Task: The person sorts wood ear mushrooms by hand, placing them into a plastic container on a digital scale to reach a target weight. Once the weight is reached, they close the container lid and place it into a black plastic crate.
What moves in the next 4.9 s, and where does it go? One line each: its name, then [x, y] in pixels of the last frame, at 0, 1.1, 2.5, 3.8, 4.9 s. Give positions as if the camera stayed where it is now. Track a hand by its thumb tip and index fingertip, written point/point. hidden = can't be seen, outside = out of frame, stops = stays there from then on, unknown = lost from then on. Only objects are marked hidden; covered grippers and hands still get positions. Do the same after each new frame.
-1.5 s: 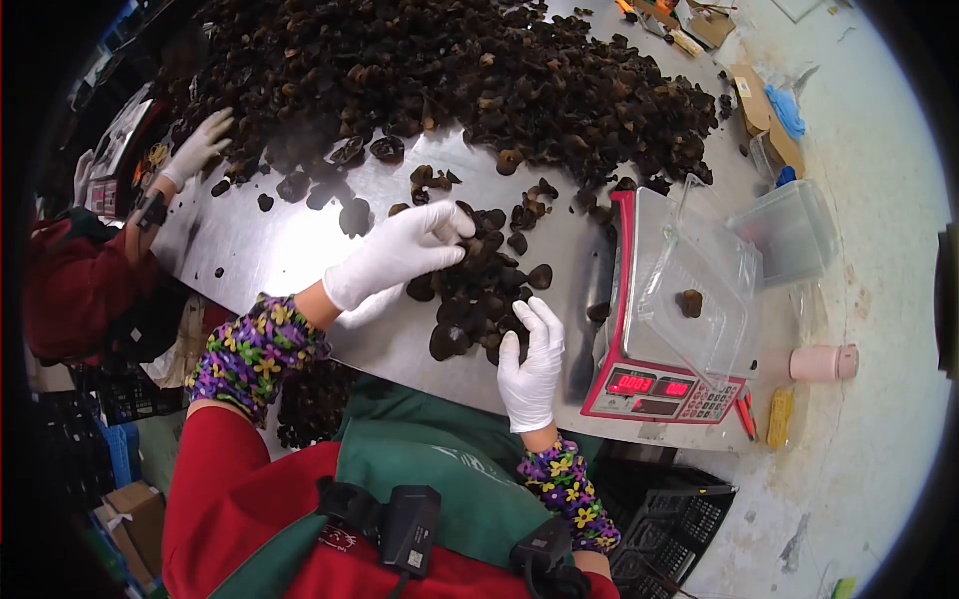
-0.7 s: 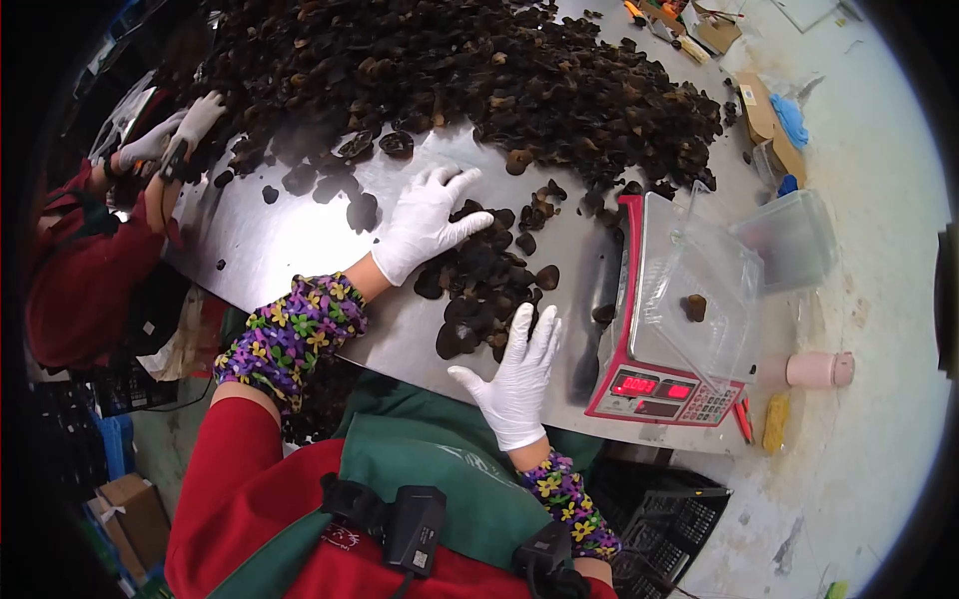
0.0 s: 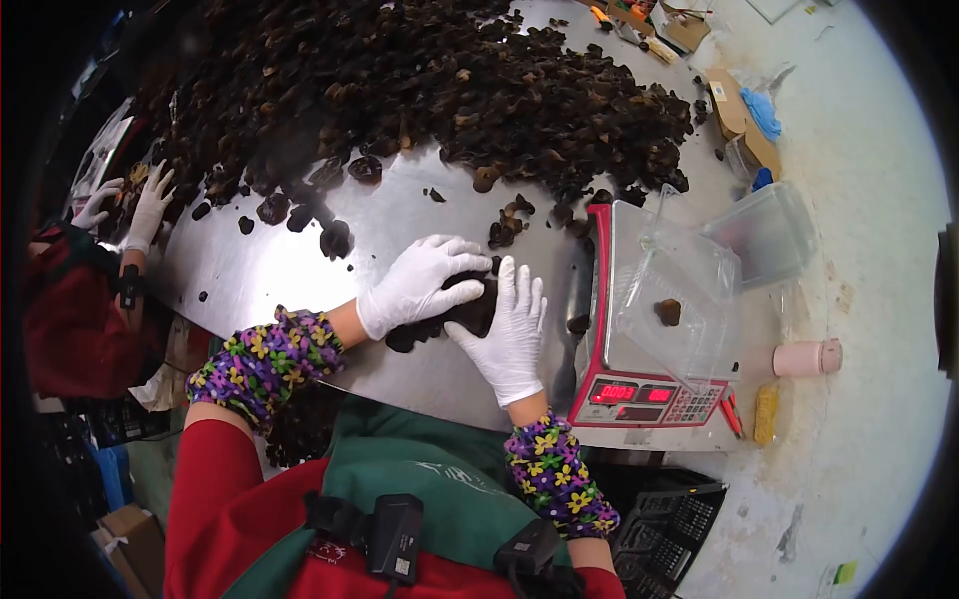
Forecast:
handful of wood ear mushrooms: [468, 304] [456, 322] [674, 318] [674, 318] [659, 306]
left hand: [476, 293]/[486, 258] [468, 279]/[478, 287] [526, 239]/[534, 193] [654, 248]/[663, 228] [623, 304]/[620, 279]
right hand: [450, 325]/[511, 261] [439, 343]/[479, 279] [705, 418]/[718, 400] [710, 438]/[722, 423] [762, 281]/[723, 269]

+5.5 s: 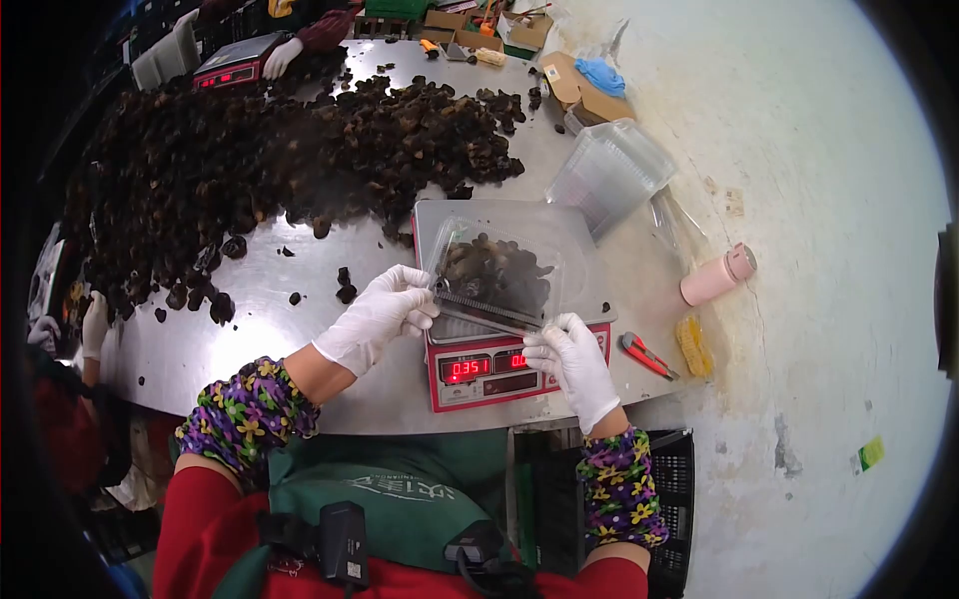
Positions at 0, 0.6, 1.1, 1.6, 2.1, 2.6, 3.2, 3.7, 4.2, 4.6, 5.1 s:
clear plastic clamshell container: [494, 277] [491, 271] [492, 275] [602, 417] [588, 481] hidden hidden hidden hidden hidden hidden
clear plastic clamshell container: hidden hidden hidden hidden hidden hidden [606, 175] [543, 214] [491, 265] stops
handful of wood ear mushrooms: [494, 276] [491, 271] [490, 271] [604, 417] hidden hidden hidden hidden hidden hidden hidden
single wood ear mushroom: [222, 308] [222, 308] [222, 308] [222, 308] [222, 308] [222, 308] [222, 308] [224, 308] [322, 284] [446, 260] [446, 260]
left hand: [426, 291]/[430, 283] [373, 264]/[377, 264] [453, 211]/[449, 215] [530, 397]/[536, 361] [356, 344]/[361, 332] [294, 381]/[289, 370] [299, 390]/[294, 380] [223, 311]/[210, 290] [365, 279]/[363, 251] [406, 258]/[404, 225] [373, 135]/[364, 103]
right hand: [545, 324]/[546, 329] [601, 338]/[585, 334] [562, 387]/[546, 371] [634, 436]/[624, 414] [593, 491]/[609, 495] [664, 209]/[663, 190] [634, 163]/[643, 164] [535, 292]/[524, 278] [491, 348]/[485, 323] [467, 373]/[472, 350] [339, 386]/[329, 361]

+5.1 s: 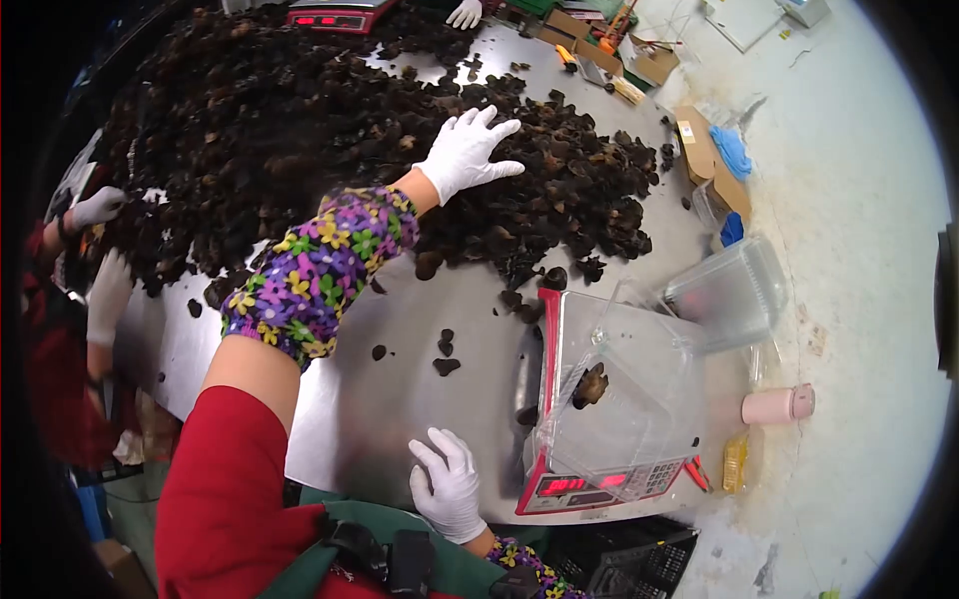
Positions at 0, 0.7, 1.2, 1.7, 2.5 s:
handful of wood ear mushrooms: [487, 177] [476, 320] [381, 350] [351, 353] [351, 353]
large brown wood ear mushroom: hidden hidden [392, 375] [392, 375] [483, 432]
left hand: [518, 169]/[514, 121] [496, 320]/[500, 282] [318, 369]/[314, 343] [264, 397]/[266, 371] [269, 411]/[261, 398]
right hand: [418, 467]/[414, 442] [429, 458]/[423, 438] [424, 456]/[422, 434] [425, 461]/[421, 440] [496, 466]/[490, 462]

